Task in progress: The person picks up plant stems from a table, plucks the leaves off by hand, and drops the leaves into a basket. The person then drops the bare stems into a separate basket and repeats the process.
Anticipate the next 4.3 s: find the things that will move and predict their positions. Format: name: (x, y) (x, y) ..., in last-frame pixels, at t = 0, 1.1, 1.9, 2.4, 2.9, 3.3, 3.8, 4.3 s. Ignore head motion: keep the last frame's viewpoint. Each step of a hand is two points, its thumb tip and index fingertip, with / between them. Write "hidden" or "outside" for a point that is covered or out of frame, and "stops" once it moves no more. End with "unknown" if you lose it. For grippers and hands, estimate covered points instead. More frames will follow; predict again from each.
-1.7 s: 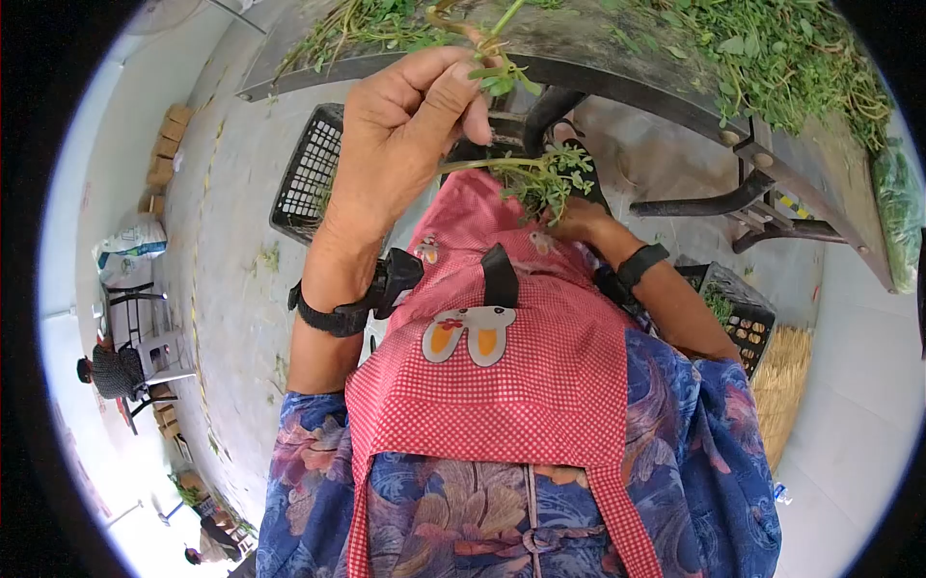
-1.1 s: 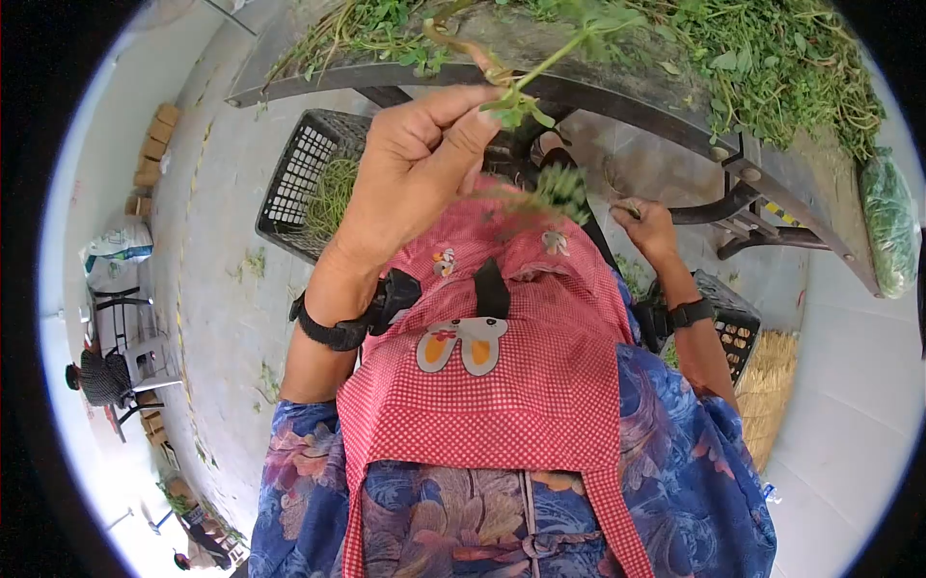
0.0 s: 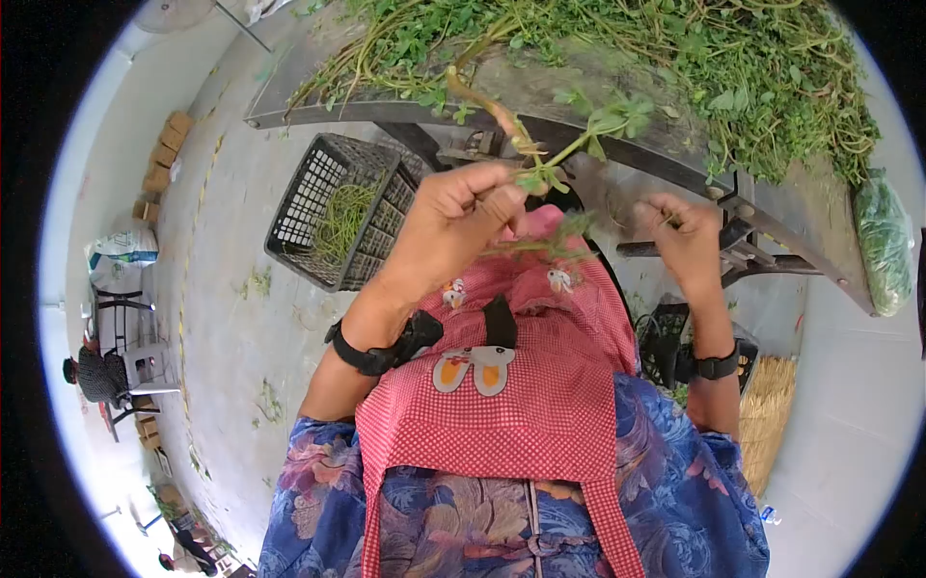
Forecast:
branched green plant stem: (518, 195) (521, 227) (509, 238) (517, 238) stops
handful of plucked green leaves: hidden (638, 236) (614, 224) (606, 245) (605, 250) (640, 243) (648, 245) (628, 245)
left hand: (519, 192)/(538, 187) (544, 206)/(557, 211) (541, 243)/(538, 244) (545, 233)/(539, 248) (551, 227)/(546, 239) stops
right hand: (641, 214)/(642, 205) (642, 199)/(627, 192) (586, 239)/(581, 223) (586, 249)/(581, 226) (600, 226)/(599, 222) (629, 215)/(617, 205) (641, 218)/(641, 214) (613, 234)/(608, 216)

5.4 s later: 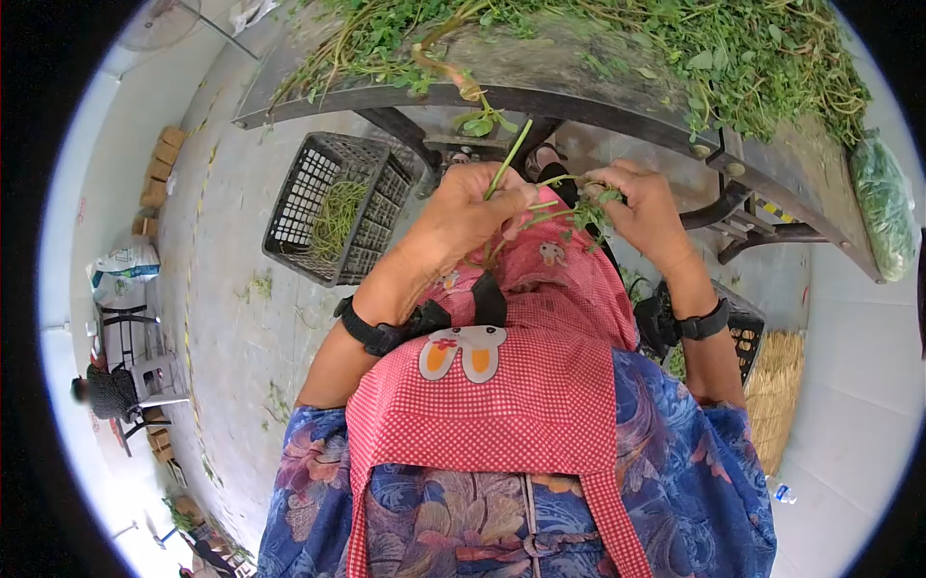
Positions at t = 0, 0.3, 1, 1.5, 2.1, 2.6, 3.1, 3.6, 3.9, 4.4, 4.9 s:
handful of plucked green leaves: (608, 199) (608, 204) (596, 198) (571, 248) (554, 240) (568, 238) (585, 213) (614, 212) (591, 215) (630, 204) (618, 206)
left hand: (529, 194)/(528, 212) (528, 197)/(527, 211) (532, 186)/(533, 198) (521, 170)/(527, 188) (524, 199)/(520, 199) (519, 217)/(525, 215) (527, 210)/(532, 211) (534, 197)/(527, 212) (551, 206)/(534, 220) (534, 199)/(533, 210) (535, 194)/(535, 207)
right hand: (598, 195)/(591, 176) (606, 193)/(598, 184) (581, 172)/(575, 173) (549, 220)/(536, 213) (538, 210)/(535, 211) (560, 209)/(564, 207) (567, 189)/(562, 184) (606, 180)/(597, 176) (570, 179)/(567, 172) (634, 170)/(624, 167) (609, 184)/(605, 169)

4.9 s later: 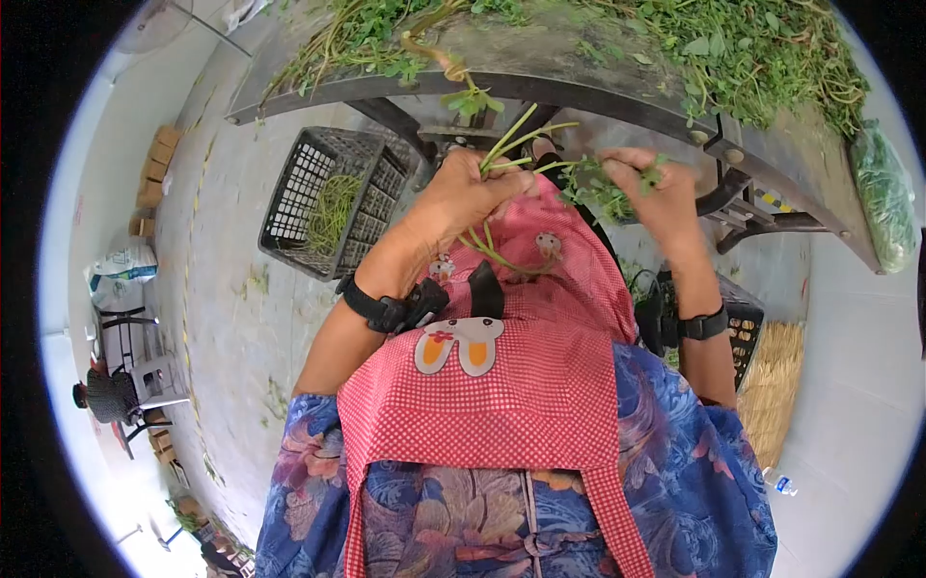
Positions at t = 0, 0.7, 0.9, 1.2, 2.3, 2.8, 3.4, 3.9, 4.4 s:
branched green plant stem: (489, 181) (447, 172) (411, 172) (268, 191) hidden hidden hidden hidden hidden
handful of plucked green leaves: (615, 192) (640, 182) (700, 240) hidden hidden hidden hidden hidden hidden
thick brownish bare stem: (430, 51) (430, 51) (430, 51) (430, 51) (430, 51) (430, 51) (430, 51) (504, 70) (493, 74)
left hand: (530, 181)/(530, 194) (480, 156)/(494, 175) (432, 164)/(449, 179) (281, 174)/(301, 178) (267, 195)/(240, 192) (262, 197)/(270, 197) (351, 47)/(397, 73) (520, 59)/(521, 80) (536, 94)/(537, 109)
right hand: (605, 170)/(601, 155) (659, 159)/(658, 160) (714, 227)/(714, 227) (732, 311)/(731, 304) (643, 245)/(640, 244) (633, 228)/(628, 228) (621, 219)/(615, 211) (629, 174)/(616, 169) outside

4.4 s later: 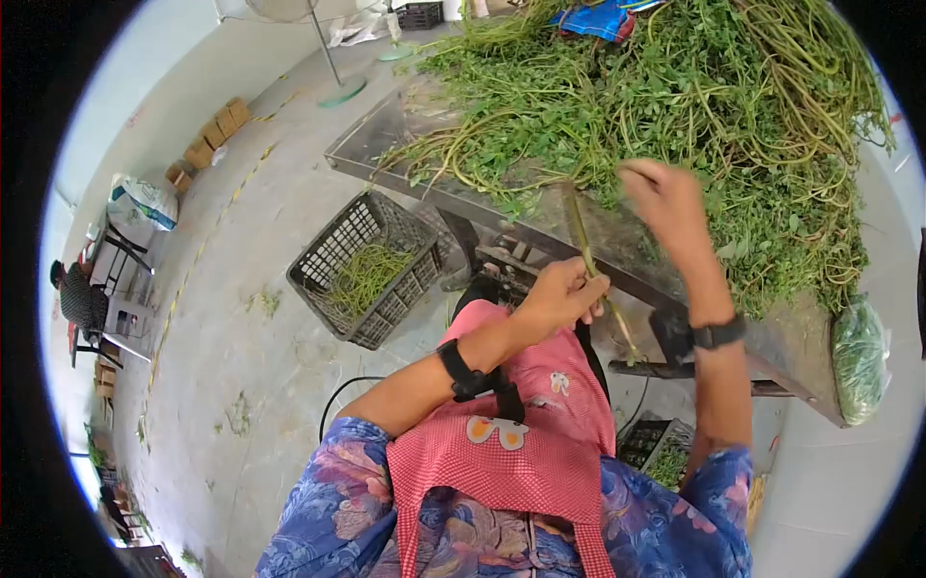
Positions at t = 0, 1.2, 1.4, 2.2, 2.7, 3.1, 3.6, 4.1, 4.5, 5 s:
thick brownish bare stem: (592, 269) (611, 221) (614, 225) (624, 236) (630, 243) stops
leafy stem with thin root: hidden hidden hidden (498, 111) (577, 129) (566, 192) (550, 234) (529, 231) (536, 235) (512, 241)
left hand: (605, 280)/(600, 289) (471, 150)/(453, 134) (461, 144)/(447, 137) (511, 50)/(510, 67) (581, 108)/(585, 115) (565, 168)/(574, 176) (550, 244)/(563, 252) (537, 234)/(546, 253) (540, 239)/(549, 259) (514, 233)/(528, 251)
right hand: (625, 178)/(618, 171) (592, 179)/(592, 184) (592, 188)/(597, 179) (619, 176)/(617, 162) (622, 180)/(623, 164) (613, 201)/(608, 177) (576, 243)/(572, 218) (575, 250)/(573, 238) (607, 207)/(604, 203) (572, 291)/(568, 279)

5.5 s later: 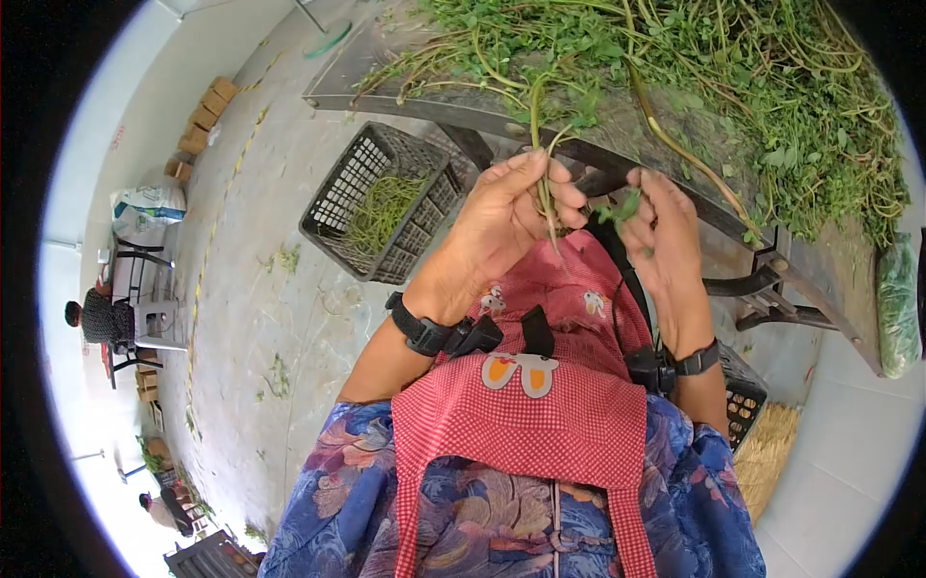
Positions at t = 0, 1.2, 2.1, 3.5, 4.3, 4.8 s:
leafy stem with thin root: (540, 162) (541, 197) (546, 201) (536, 204) (552, 191) (585, 192)
small bunch of plucked leaves: (619, 208) hidden (598, 183) (627, 252) (604, 250) (621, 286)
left hand: (540, 151)/(565, 170) (528, 190)/(510, 233) (535, 199)/(521, 251) (520, 178)/(569, 205) (544, 177)/(569, 170) (534, 188)/(554, 191)
right hand: (644, 177)/(634, 186) (565, 203)/(562, 184) (583, 174)/(582, 156) (612, 208)/(598, 205) (567, 247)/(563, 240) (600, 243)/(585, 239)

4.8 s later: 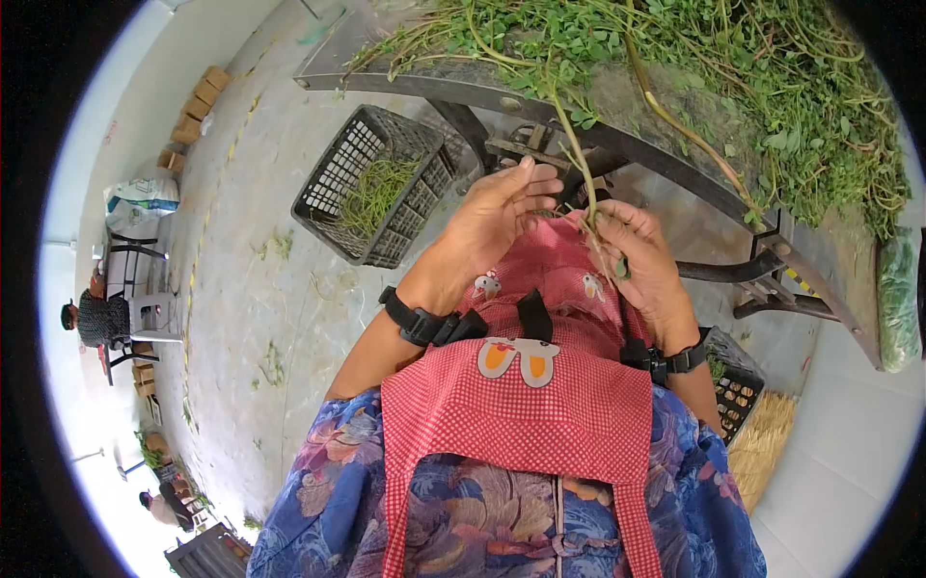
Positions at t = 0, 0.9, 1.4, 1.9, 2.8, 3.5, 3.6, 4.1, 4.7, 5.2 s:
leafy stem with thin root: (583, 166) (567, 155) (562, 157) (560, 153) (570, 150) (549, 138) (554, 135) (527, 114) (521, 128) (560, 153)
small bunch of plucked leaves: (621, 264) (622, 176) (615, 184) (607, 152) hidden (579, 173) (579, 170) (698, 97) (622, 142) (590, 138)
left hand: (529, 162)/(551, 167) (557, 169)/(563, 163) (555, 166)/(562, 170) (561, 171)/(567, 169) (560, 164)/(556, 151) (535, 136)/(553, 150) (541, 139)/(558, 154) (514, 118)/(533, 135) (508, 114)/(529, 128) (543, 148)/(557, 178)
right hand: (599, 219)/(583, 216) (596, 162)/(591, 135) (587, 174)/(593, 163) (611, 113)/(601, 107) (614, 139)/(618, 133) (584, 124)/(564, 114) (569, 129)/(553, 122) (708, 71)/(704, 81) (617, 104)/(603, 101) (569, 115)/(559, 113)

